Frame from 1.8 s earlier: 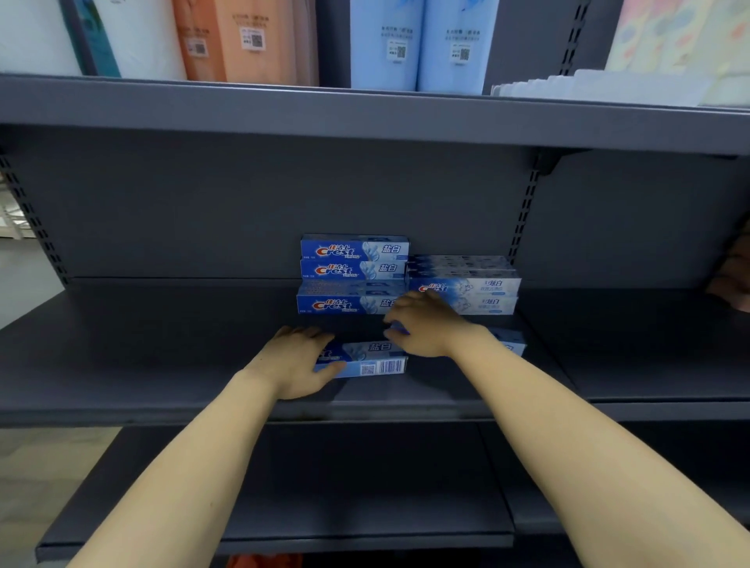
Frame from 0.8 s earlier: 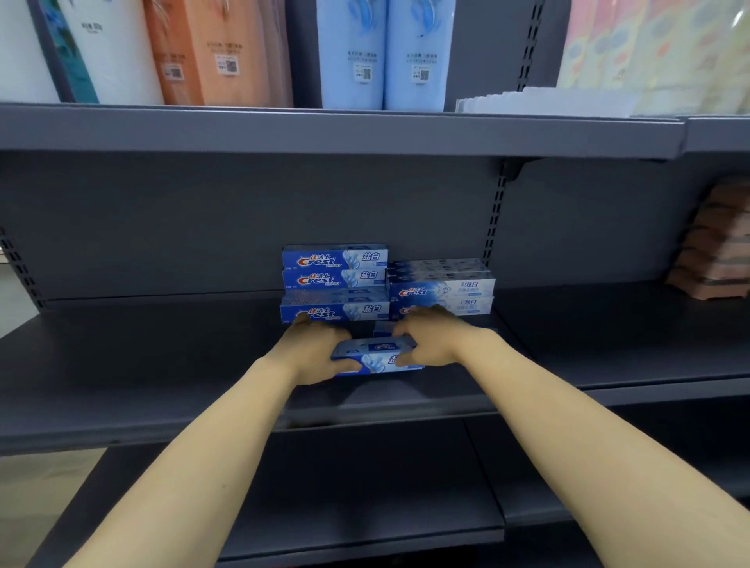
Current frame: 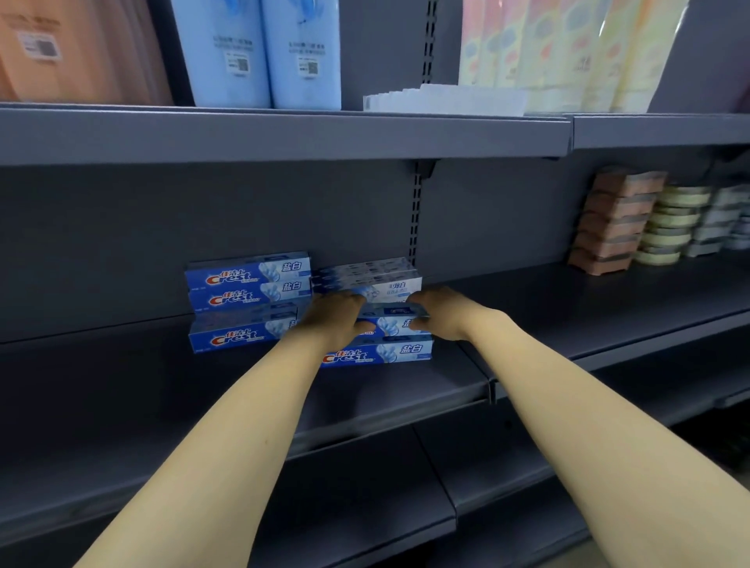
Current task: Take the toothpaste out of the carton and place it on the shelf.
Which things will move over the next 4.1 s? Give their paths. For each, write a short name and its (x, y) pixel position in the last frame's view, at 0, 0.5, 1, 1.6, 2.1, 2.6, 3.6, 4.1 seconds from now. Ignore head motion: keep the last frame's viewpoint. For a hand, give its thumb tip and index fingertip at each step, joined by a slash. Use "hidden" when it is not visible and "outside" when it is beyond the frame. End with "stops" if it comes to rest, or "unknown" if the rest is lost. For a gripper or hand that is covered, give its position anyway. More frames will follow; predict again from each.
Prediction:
blue Crest toothpaste box: (370, 321) (363, 327) (363, 328) (354, 326) (242, 287) (236, 283) (238, 280) (241, 275)
blue Crest toothpaste box: (375, 350) (364, 343) (358, 341) (348, 341) (231, 306) (226, 298) (234, 301) (241, 296)
left hand: (375, 320)/(367, 289) (343, 353)/(348, 296) (333, 354)/(337, 328) (322, 353)/(329, 322) (213, 319)/(220, 288) (210, 314)/(215, 285) (225, 314)/(213, 254) (220, 303)/(213, 254)
right hand: (409, 321)/(406, 296) (408, 341)/(394, 292) (401, 350)/(385, 315) (392, 346)/(381, 320) (289, 306)/(273, 272) (278, 299)/(262, 267) (264, 293)/(254, 241) (274, 300)/(264, 241)

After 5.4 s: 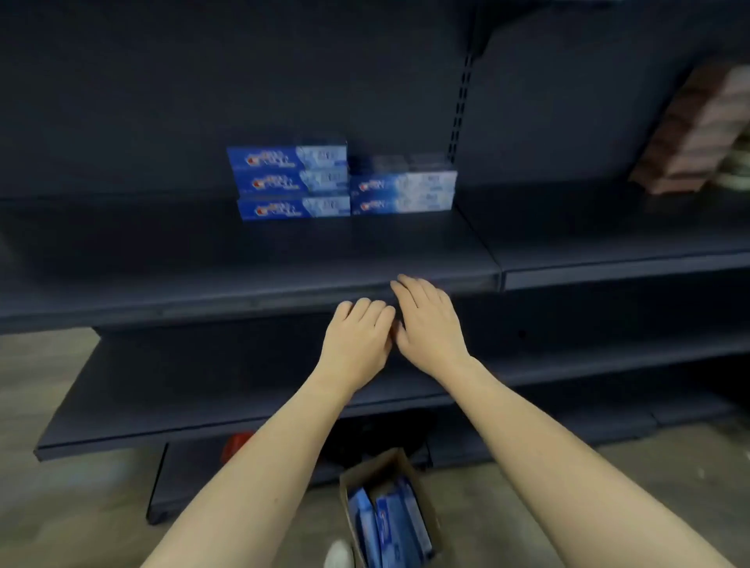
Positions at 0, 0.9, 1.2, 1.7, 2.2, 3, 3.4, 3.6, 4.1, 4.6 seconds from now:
blue Crest toothpaste box: hidden (397, 519) (397, 519) (398, 512) (394, 517) (388, 499) (379, 473) (381, 441) (360, 328) (315, 252)
blue and white Crest toothpaste box: hidden (408, 500) (408, 500) (411, 505) (406, 508) (413, 498) (425, 472) (441, 451) (487, 356) (461, 266)
left hand: (381, 328)/(379, 325) (380, 514)/(387, 492) (390, 513)/(380, 497) (403, 519)/(394, 510) (403, 512)/(393, 511) (399, 473)/(384, 475) (398, 450)/(389, 441) (398, 441)/(379, 418) (385, 341)/(368, 318) (371, 260)/(356, 231)
right hand: (399, 329)/(398, 293) (410, 520)/(412, 493) (405, 519)/(415, 499) (402, 533)/(418, 518) (410, 523)/(415, 522) (405, 503)/(419, 498) (405, 471)/(422, 459) (414, 446)/(433, 430) (453, 358)/(464, 335) (426, 261)/(447, 235)

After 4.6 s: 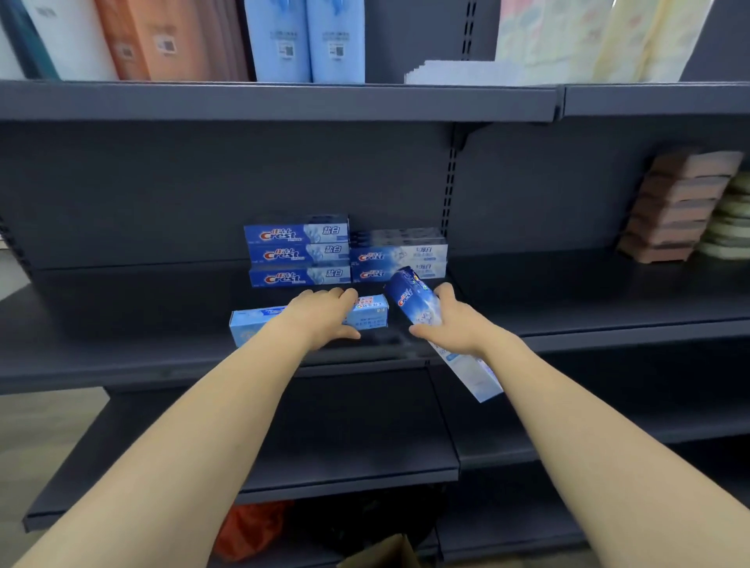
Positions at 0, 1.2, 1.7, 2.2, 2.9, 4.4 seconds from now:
blue Crest toothpaste box: (309, 320) (293, 306) (286, 308) (286, 308) (286, 308) (295, 300)
blue and white Crest toothpaste box: (443, 334) (402, 307) (418, 312) (419, 312) (405, 300) (404, 279)
left hand: (362, 327)/(349, 300) (361, 294)/(353, 271) (380, 313)/(377, 294) (392, 305)/(385, 294) (391, 298)/(387, 268) (291, 308)/(287, 295)
right hand: (412, 328)/(432, 305) (406, 310)/(394, 299) (402, 300)/(408, 295) (423, 298)/(432, 295) (420, 304)/(416, 284) (340, 269)/(340, 268)

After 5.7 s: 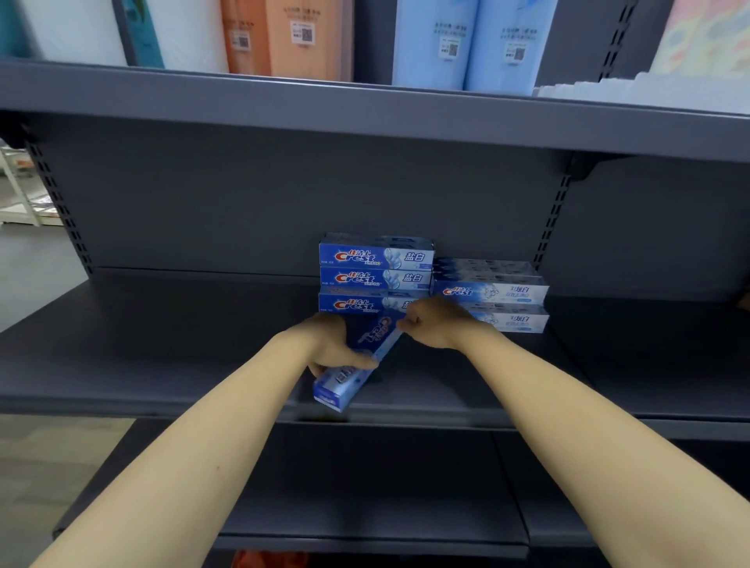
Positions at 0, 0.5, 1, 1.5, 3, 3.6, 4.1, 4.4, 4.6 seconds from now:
blue Crest toothpaste box: (362, 355) (373, 361) (369, 312) (370, 287) stops
left hand: (376, 364)/(351, 355) (335, 330)/(337, 326) (339, 316)/(359, 280) (350, 296)/(361, 258) (373, 354)/(371, 311) outside outside outside outside
right hand: (396, 319)/(416, 335) (351, 358)/(374, 352) (385, 318)/(371, 294) (397, 324)/(380, 296) (402, 347)/(404, 316) outside outside outside outside

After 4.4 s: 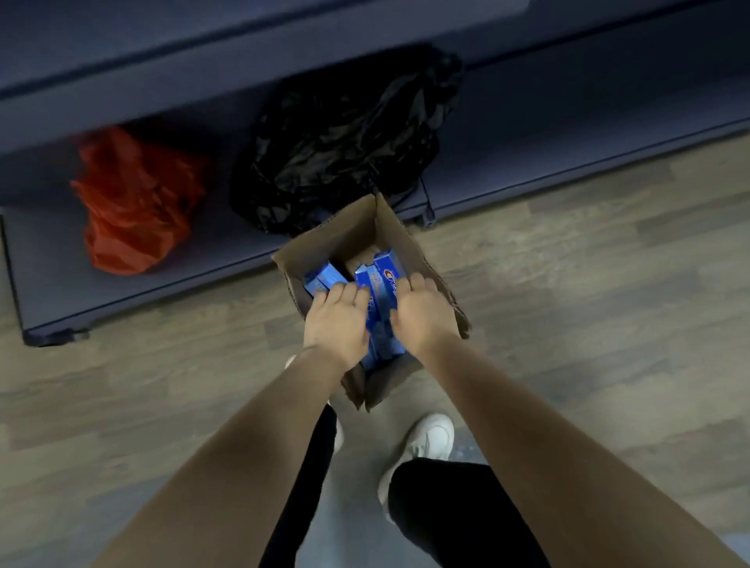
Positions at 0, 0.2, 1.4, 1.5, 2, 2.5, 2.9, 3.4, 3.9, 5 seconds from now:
blue Crest toothpaste box: hidden (349, 316) (342, 321) (340, 313) (317, 273) hidden hidden hidden hidden hidden
blue Crest toothpaste box: (396, 290) (397, 291) (388, 287) (383, 286) (386, 271) hidden hidden hidden hidden hidden
left hand: (364, 317)/(366, 277) (360, 327)/(362, 304) (357, 316)/(358, 303) (359, 309)/(360, 296) (347, 275)/(336, 246) unknown
right hand: (393, 306)/(399, 278) (387, 310)/(400, 285) (395, 288)/(403, 280) (389, 295)/(399, 277) (395, 284)/(410, 256) unknown

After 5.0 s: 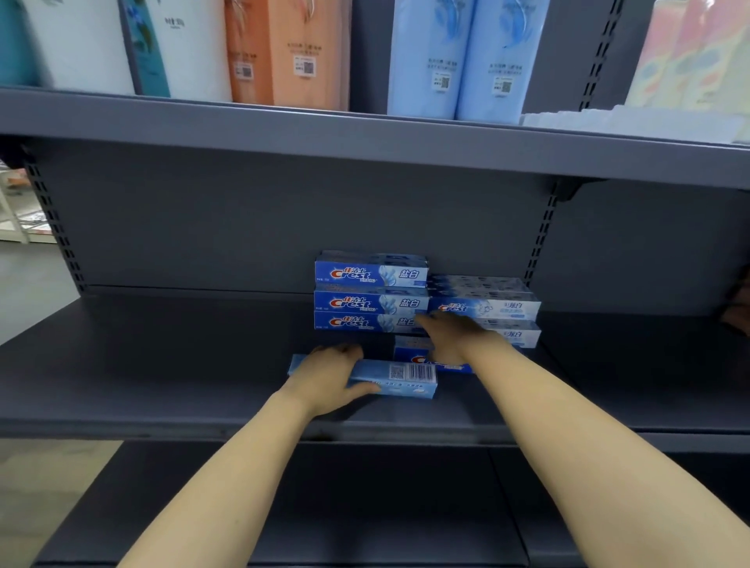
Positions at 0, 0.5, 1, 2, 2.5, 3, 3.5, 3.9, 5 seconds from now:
blue Crest toothpaste box: (363, 376) (368, 378) (370, 386) (440, 343) (458, 335) (458, 337) (427, 341) (365, 334) (375, 312)
blue Crest toothpaste box: (445, 355) (468, 363) (468, 363) (468, 363) (468, 363) (466, 355) (435, 357) (364, 350) (368, 321)
left hand: (379, 383)/(358, 364) (386, 397)/(365, 364) (362, 391)/(356, 344) (423, 352)/(414, 332) (452, 337)/(445, 323) (427, 359)/(438, 327) (397, 358)/(409, 327) (336, 354)/(345, 324) (336, 335)/(351, 286)
right hand: (429, 351)/(415, 317) (394, 378)/(402, 363) (413, 398)/(414, 355) (471, 353)/(467, 322) (498, 339)/(495, 313) (498, 366)/(493, 327) (468, 365)/(462, 329) (403, 354)/(402, 320) (400, 325)/(405, 280)

